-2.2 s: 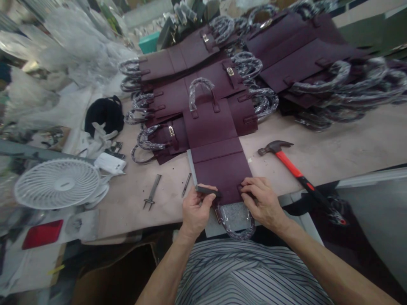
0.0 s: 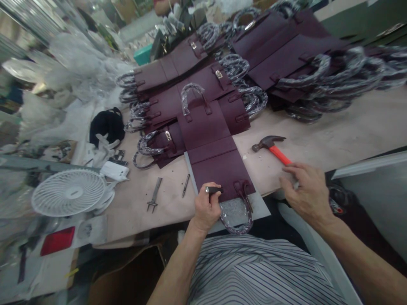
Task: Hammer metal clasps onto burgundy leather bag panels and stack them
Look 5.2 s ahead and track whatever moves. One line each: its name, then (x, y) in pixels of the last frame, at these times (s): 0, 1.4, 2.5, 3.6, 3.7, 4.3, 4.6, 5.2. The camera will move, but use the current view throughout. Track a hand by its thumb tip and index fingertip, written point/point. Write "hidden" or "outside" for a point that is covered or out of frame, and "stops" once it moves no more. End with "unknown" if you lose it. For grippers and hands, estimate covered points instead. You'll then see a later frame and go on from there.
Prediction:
flat steel chisel punch: (213, 190) (209, 207) (219, 188) (211, 183) (212, 183) (220, 187) (224, 189) (229, 199)
left hand: (217, 191)/(219, 188) (221, 192)/(225, 189) (217, 190)/(219, 188) (217, 190)/(219, 186) (218, 190)/(220, 186) (221, 189)/(223, 186) (223, 188)/(226, 186) (226, 190)/(229, 187)

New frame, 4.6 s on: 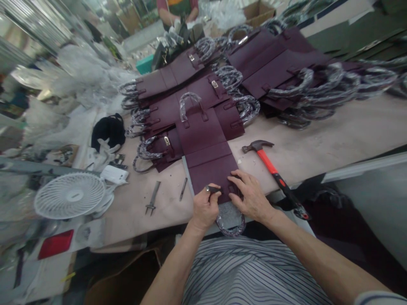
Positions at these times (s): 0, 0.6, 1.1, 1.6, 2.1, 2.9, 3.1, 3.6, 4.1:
claw hammer with red and black handle: (272, 171) (272, 171) (288, 166) (274, 163) (267, 161) (271, 168) stops
flat steel chisel punch: (212, 190) (217, 189) (221, 186) (222, 190) (221, 187) (173, 183) (174, 187) stops
thin round metal punch: (183, 189) (183, 189) (183, 189) (183, 189) (183, 189) (183, 189) (183, 189) (182, 190) (210, 188)
left hand: (217, 191)/(220, 189) (220, 193)/(223, 190) (222, 193)/(224, 190) (222, 193)/(224, 192) (222, 194)/(223, 191) (172, 186)/(172, 184) (184, 187)/(183, 187) (183, 187)/(181, 189) (212, 187)/(214, 187)
right hand: (231, 193)/(227, 178) (271, 176)/(274, 174) (275, 185)/(281, 194) unknown

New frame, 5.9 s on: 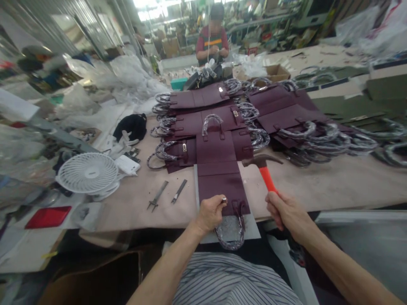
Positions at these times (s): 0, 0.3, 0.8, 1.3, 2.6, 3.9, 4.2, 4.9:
claw hammer with red and black handle: (272, 189) (263, 212) (275, 204) (265, 187) (267, 196) stops
flat steel chisel punch: (179, 191) (179, 191) (179, 191) (179, 191) (175, 189) (244, 203) (243, 204) (239, 201)
thin round metal punch: (224, 201) (225, 202) (224, 199) (225, 201) (186, 195) stops
left hand: (223, 203)/(228, 203) (223, 203)/(228, 204) (224, 204)/(227, 204) (227, 204)/(229, 204) (174, 191)/(174, 191) (214, 214)/(217, 212) stops
right hand: (268, 193)/(269, 203) (268, 216)/(279, 227) (271, 212)/(281, 222) (249, 195)/(252, 186) (233, 202)/(232, 190) (240, 198)/(240, 202) (239, 199)/(240, 203) (233, 195)/(233, 202)

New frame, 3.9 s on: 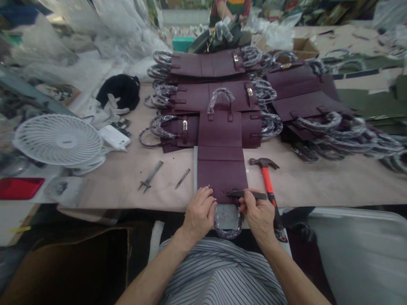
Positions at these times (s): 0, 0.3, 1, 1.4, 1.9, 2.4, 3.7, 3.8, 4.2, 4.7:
claw hammer with red and black handle: (269, 188) (269, 188) (269, 188) (269, 188) (269, 188) (269, 188) (270, 190) (272, 189) (319, 190) (406, 248)
flat steel chisel punch: (248, 195) (247, 195) (243, 191) (238, 190) (229, 189) (224, 188) (230, 192) stops
left hand: (213, 202)/(218, 200) (213, 203)/(217, 200) (213, 202)/(217, 200) (224, 195)/(228, 187) (226, 192)/(230, 190) (225, 192)/(226, 190) (227, 194)/(232, 193) stops
right hand: (246, 190)/(243, 192) (244, 191)/(242, 193) (238, 186)/(235, 192) (235, 186)/(234, 189) (241, 197)/(246, 187) (245, 199)/(245, 192) (270, 197)/(272, 196) (270, 197)/(273, 196) (307, 194)/(300, 205) (345, 243)/(334, 252)

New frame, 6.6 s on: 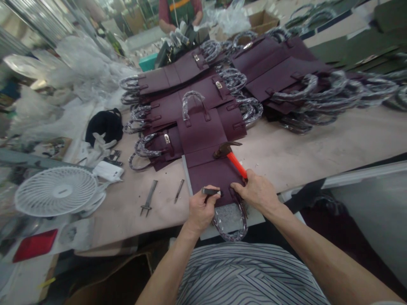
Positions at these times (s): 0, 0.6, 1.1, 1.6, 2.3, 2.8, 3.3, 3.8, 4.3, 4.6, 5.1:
claw hammer with red and black handle: (242, 172) (242, 173) (271, 173) (263, 179) (255, 186) (238, 179) (237, 178) (237, 179) (243, 181) (263, 196) (377, 194)
flat steel chisel punch: (211, 192) (212, 194) (222, 191) (223, 189) (222, 192) (191, 186) (205, 195) (207, 196) (210, 196) (215, 193) (216, 189)
left hand: (217, 193)/(219, 190) (218, 194)/(219, 192) (223, 194)/(225, 192) (224, 194)/(224, 193) (224, 194)/(225, 193) (204, 188)/(206, 187) (211, 196)/(212, 192) (213, 196)/(215, 193) (215, 196)/(217, 194) (218, 196)/(220, 194) (218, 195)/(220, 194)
right hand: (233, 183)/(244, 179) (234, 183)/(245, 179) (265, 181)/(272, 194) unknown

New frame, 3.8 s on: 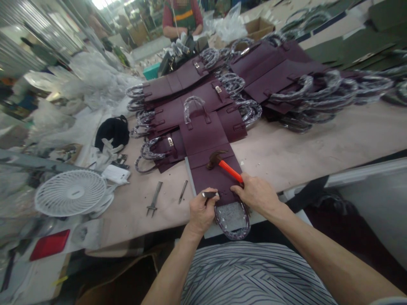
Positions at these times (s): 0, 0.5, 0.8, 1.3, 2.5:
claw hammer with red and black handle: (238, 178) (244, 179) (261, 191) (355, 179) (262, 171)
flat steel chisel punch: (210, 195) (213, 195) (217, 192) (218, 188) (208, 186)
right hand: (233, 186)/(242, 183) (239, 182)/(245, 190) (259, 195)/(266, 206) (288, 207)/(287, 209) (250, 172)/(254, 167)

